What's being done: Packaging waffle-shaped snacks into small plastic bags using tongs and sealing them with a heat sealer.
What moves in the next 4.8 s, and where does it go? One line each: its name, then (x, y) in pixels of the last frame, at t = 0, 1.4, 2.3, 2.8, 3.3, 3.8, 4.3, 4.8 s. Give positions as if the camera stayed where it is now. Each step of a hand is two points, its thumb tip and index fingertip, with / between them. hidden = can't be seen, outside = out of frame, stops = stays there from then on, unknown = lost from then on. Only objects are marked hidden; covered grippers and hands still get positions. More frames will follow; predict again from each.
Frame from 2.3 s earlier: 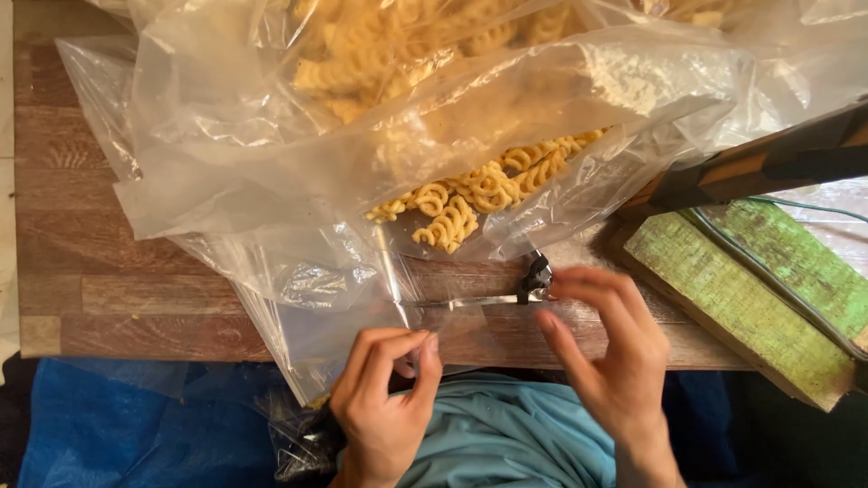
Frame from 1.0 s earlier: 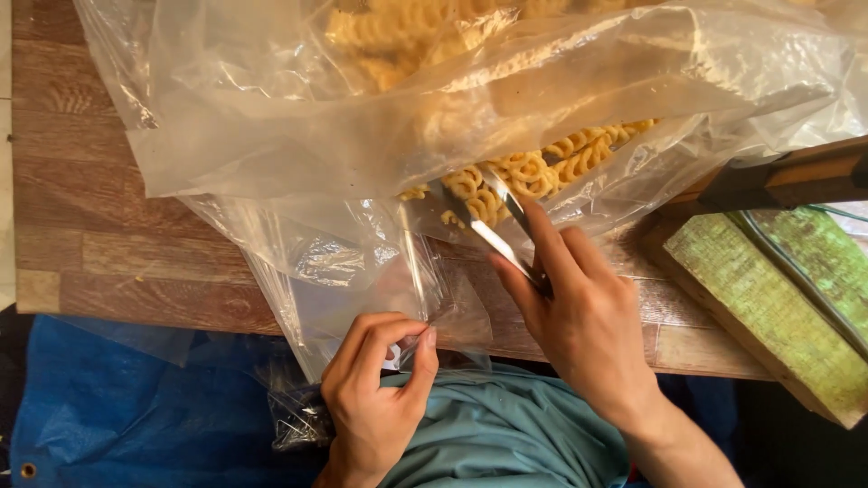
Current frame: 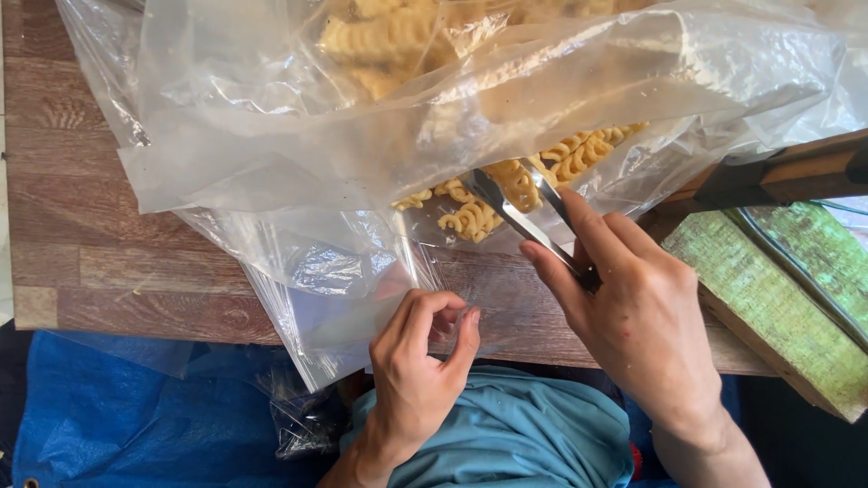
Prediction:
metal tongs: (534, 218) (676, 428) (632, 390) (604, 373) (615, 364) (567, 376) (690, 300) (547, 181)
small clear plastic bag: (475, 301) (496, 331) (536, 309) (532, 303) (564, 319) (507, 338) (439, 338) (433, 337)
waffle snack with a side loop: (515, 183) (577, 386) (551, 331) (512, 308) (529, 294) (447, 324) (392, 331) (388, 335)
left hand: (471, 309)/(462, 311) (494, 322)/(495, 317) (562, 358)/(556, 347) (601, 392)/(598, 382) (462, 390)/(441, 374) (496, 341)/(509, 296) (420, 336)/(430, 300) (419, 341)/(432, 301)
right hand: (528, 255)/(557, 190) (718, 444)/(666, 410) (672, 415)/(629, 374) (638, 405)/(599, 369) (648, 396)/(628, 406) (562, 409)/(548, 367) (696, 360)/(724, 271) (509, 186)/(554, 211)

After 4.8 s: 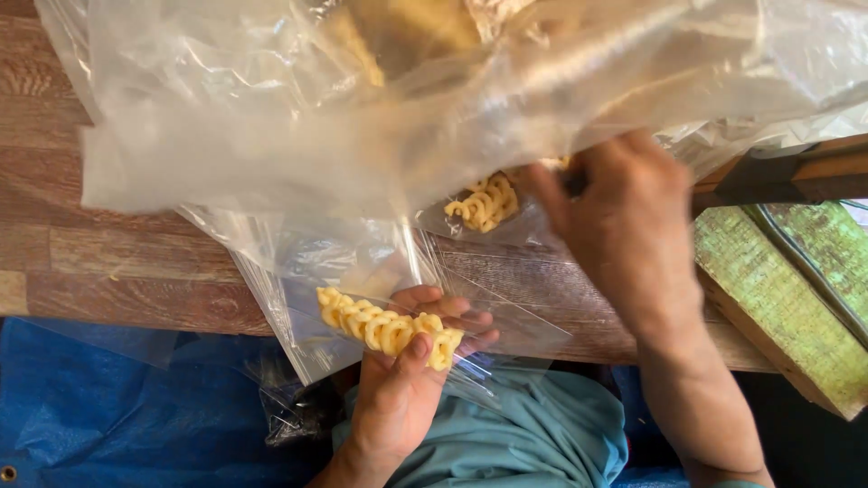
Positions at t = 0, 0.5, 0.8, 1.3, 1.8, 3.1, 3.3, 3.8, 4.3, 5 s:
metal tongs: (567, 168) (576, 166) (561, 171) (553, 163) (664, 257) (572, 385) (579, 392) (593, 385) (583, 348) (582, 358)
small clear plastic bag: (441, 335) (438, 327) (438, 322) (436, 321) (420, 305) (442, 306) (437, 308) (426, 308) (452, 310) (477, 319)
waffle snack with a side loop: (389, 329) (388, 322) (385, 317) (383, 315) (364, 303) (369, 290) (361, 293) (361, 292) (385, 302) (407, 307)
short waffle snack: hidden hidden hidden hidden (600, 177) (477, 326) (474, 326) (496, 322) (498, 280) (468, 279)
left hand: (426, 340)/(439, 295) (419, 354)/(435, 291) (407, 333)/(430, 290) (410, 335)/(430, 292) (382, 309)/(408, 273) (444, 307)/(454, 285) (440, 305)/(445, 289) (422, 317)/(419, 258) (455, 321)/(419, 257) (443, 317)/(444, 265)
right hand: (523, 172)/(571, 201) (538, 185)/(612, 204) (527, 190)/(590, 192) (532, 179)/(584, 201) (670, 300)/(681, 228) (589, 433)/(579, 353) (599, 437)/(577, 366) (623, 425)/(599, 368) (599, 394)/(607, 337) (591, 399)/(613, 332)

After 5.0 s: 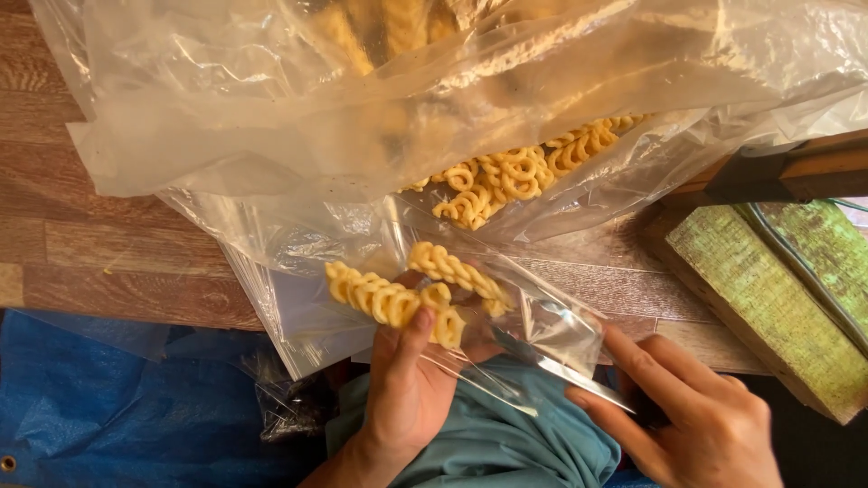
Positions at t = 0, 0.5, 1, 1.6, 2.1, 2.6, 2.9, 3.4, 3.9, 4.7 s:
metal tongs: (570, 355) (613, 390) (581, 188) (586, 168) (633, 155) (675, 406) (596, 378) (567, 340) (582, 348) (514, 170)
small clear plastic bag: (464, 314) (456, 318) (407, 321) (384, 315) (385, 308) (378, 298) (472, 324) (462, 311) (469, 317) (411, 319)
waffle snack with a side loop: (393, 302) (389, 312) (355, 315) (335, 310) (337, 304) (332, 298) (398, 312) (407, 321) (407, 327) (352, 335)
short waffle snack: (457, 275) (403, 263) (350, 260) (328, 255) (328, 247) (323, 243) (417, 268) (388, 271) (387, 273) (331, 282)
short waffle snack: hidden hidden hidden hidden hidden (595, 355) (497, 342) (484, 280) (451, 264) (373, 273)
left hand: (428, 312)/(433, 261) (422, 322)/(416, 259) (353, 319)/(385, 261) (327, 311)/(368, 256) (328, 303)/(366, 247) (327, 297)/(361, 241) (431, 333)/(429, 272) (440, 334)/(422, 270) (442, 336)/(431, 272) (368, 331)/(387, 275)
right hand: (577, 397)/(601, 329) (622, 435)/(631, 344) (561, 237)/(599, 172) (563, 202)/(603, 138) (650, 202)/(666, 154) (701, 447)/(673, 376) (614, 422)/(600, 379) (565, 370)/(587, 324) (600, 385)/(618, 328) (484, 194)/(538, 209)

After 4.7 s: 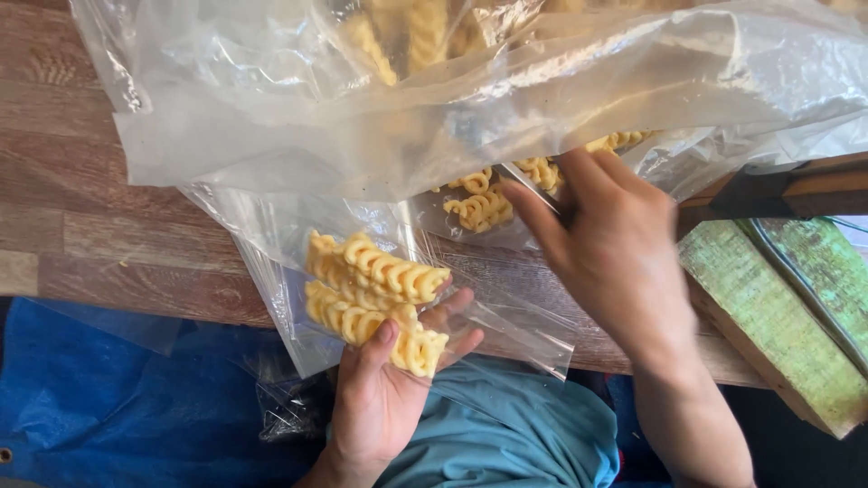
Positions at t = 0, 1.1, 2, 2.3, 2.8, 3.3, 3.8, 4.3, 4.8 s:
metal tongs: (536, 176) (644, 168) (625, 217) (572, 239) (668, 321) (651, 412) (632, 386) (609, 380) (580, 400)
small clear plastic bag: (431, 314) (422, 304) (411, 297) (411, 295) (376, 289) (408, 301) (422, 306) (424, 301) (428, 328)
waffle snack with a side loop: (374, 328) (367, 318) (358, 313) (359, 313) (329, 307) (350, 311) (362, 314) (365, 311) (361, 317)
short waffle snack: (355, 275) (346, 267) (334, 261) (335, 261) (303, 258) (326, 261) (343, 264) stops
short waffle snack: (396, 268) (384, 258) (376, 253) (373, 252) (341, 243) (378, 250) (385, 243) (390, 241) (396, 257)
long tapered waffle snack: hidden hidden hidden (526, 180) (590, 214) (548, 345) (535, 314) (499, 315) (462, 340)
left hand: (391, 325)/(409, 271) (381, 314)/(393, 261) (372, 309)/(384, 256) (372, 308)/(386, 258) (340, 297)/(361, 245) (380, 314)/(360, 250) (384, 320)/(378, 247) (387, 307)/(379, 240) (392, 339)/(395, 248)
right hand: (506, 197)/(557, 214) (625, 195)/(671, 156) (624, 254)/(663, 187) (567, 285)/(602, 215) (679, 363)/(683, 300) (681, 457)/(668, 378) (657, 438)/(655, 361) (632, 430)/(627, 344) (607, 426)/(564, 383)

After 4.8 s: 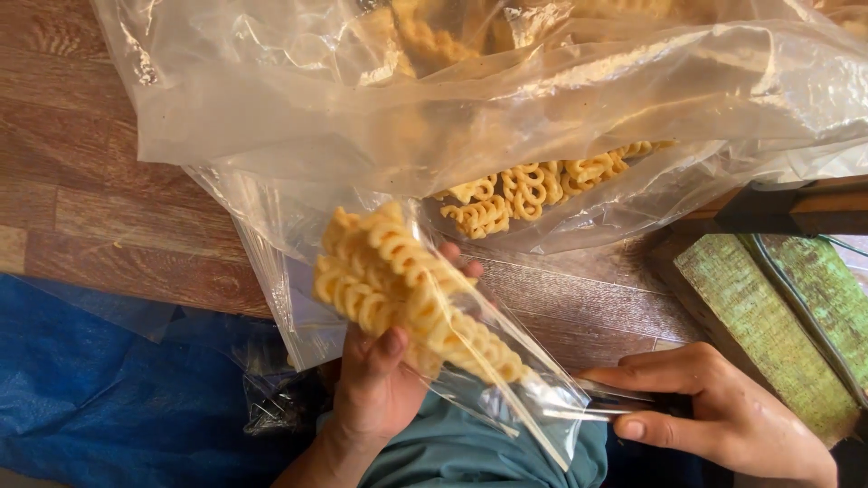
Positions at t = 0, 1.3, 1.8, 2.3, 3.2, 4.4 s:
metal tongs: (586, 403) (618, 391) (591, 384) (605, 256) (545, 246) (518, 248)
small clear plastic bag: (441, 325) (423, 305) (437, 305) (376, 283) (361, 290) (348, 292)
waffle snack with a side loop: (373, 312) (362, 309) (386, 317) (321, 316) (317, 318) (302, 321)
short waffle snack: (361, 259) (329, 245) (355, 250) (269, 257) (261, 257) hidden
short waffle snack: (411, 252) (380, 235) (409, 238) (314, 228) (293, 221) (272, 221)
long tapered waffle snack: (468, 339) (433, 300) (454, 295) (369, 276) (347, 267) (321, 266)
small waffle snack: (476, 217) (476, 217) (476, 217) (476, 217) (504, 197) (480, 201)
left hand: (406, 336)/(408, 243) (361, 306)/(369, 230) (405, 313)/(410, 237) (333, 293)/(318, 230) (295, 303)/(303, 224) (269, 302)/(283, 226)
right hand: (614, 429)/(569, 386) (626, 438)/(620, 352) (605, 428)/(613, 349) (596, 310)/(645, 234) (543, 285)/(569, 227) (512, 278)/(539, 224)

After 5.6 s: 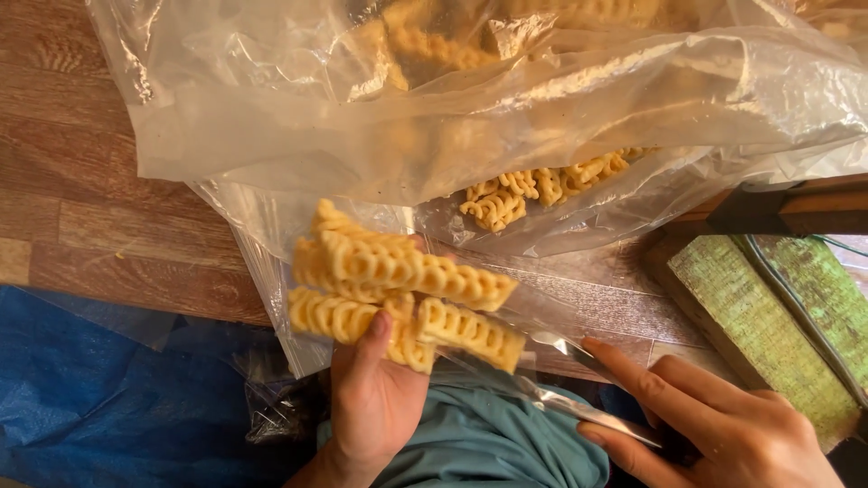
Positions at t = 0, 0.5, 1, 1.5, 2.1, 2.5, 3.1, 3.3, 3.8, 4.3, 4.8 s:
metal tongs: (570, 382) (560, 369) (590, 364) (686, 400) (521, 291) (533, 292) (561, 292) stops
small clear plastic bag: (418, 309) (417, 305) (394, 298) (377, 298) (428, 314) (487, 316) (569, 391) (568, 384) (570, 385) (562, 381) (554, 384)
waffle snack with a side loop: (361, 327) (369, 332) (348, 327) (331, 327) (394, 347) (448, 341) hidden hidden hidden hidden hidden
short waffle snack: (325, 270) (319, 278) (292, 276) hidden hidden hidden hidden hidden hidden hidden hidden
short waffle snack: (364, 235) (365, 241) (326, 235) (305, 231) (361, 242) (401, 255) hidden hidden hidden hidden hidden
long tapered waffle snack: (420, 274) (423, 287) (382, 273) (353, 268) (414, 283) (472, 284) hidden hidden hidden hidden hidden
small waffle snack: (471, 333) (478, 319) (450, 307) (418, 320) (478, 338) (545, 323) hidden hidden hidden hidden hidden
left hand: (383, 316)/(380, 246) (400, 325)/(395, 248) (363, 316)/(367, 245) (327, 314)/(332, 241) (371, 349)/(386, 278) (463, 351)/(467, 322) (587, 461)/(566, 307) (570, 382)/(562, 331) (545, 350)/(552, 349) (529, 337)/(534, 337) (529, 332)/(520, 300)
right hand: (593, 435)/(590, 338) (567, 406)/(580, 340) (611, 414)/(615, 332) (699, 457)/(702, 353) (494, 315)/(568, 224) (630, 423)/(594, 294) (589, 383)/(581, 344) (577, 382)/(563, 338) (595, 366)/(578, 349) (595, 357)/(573, 358) (617, 354)/(623, 321)

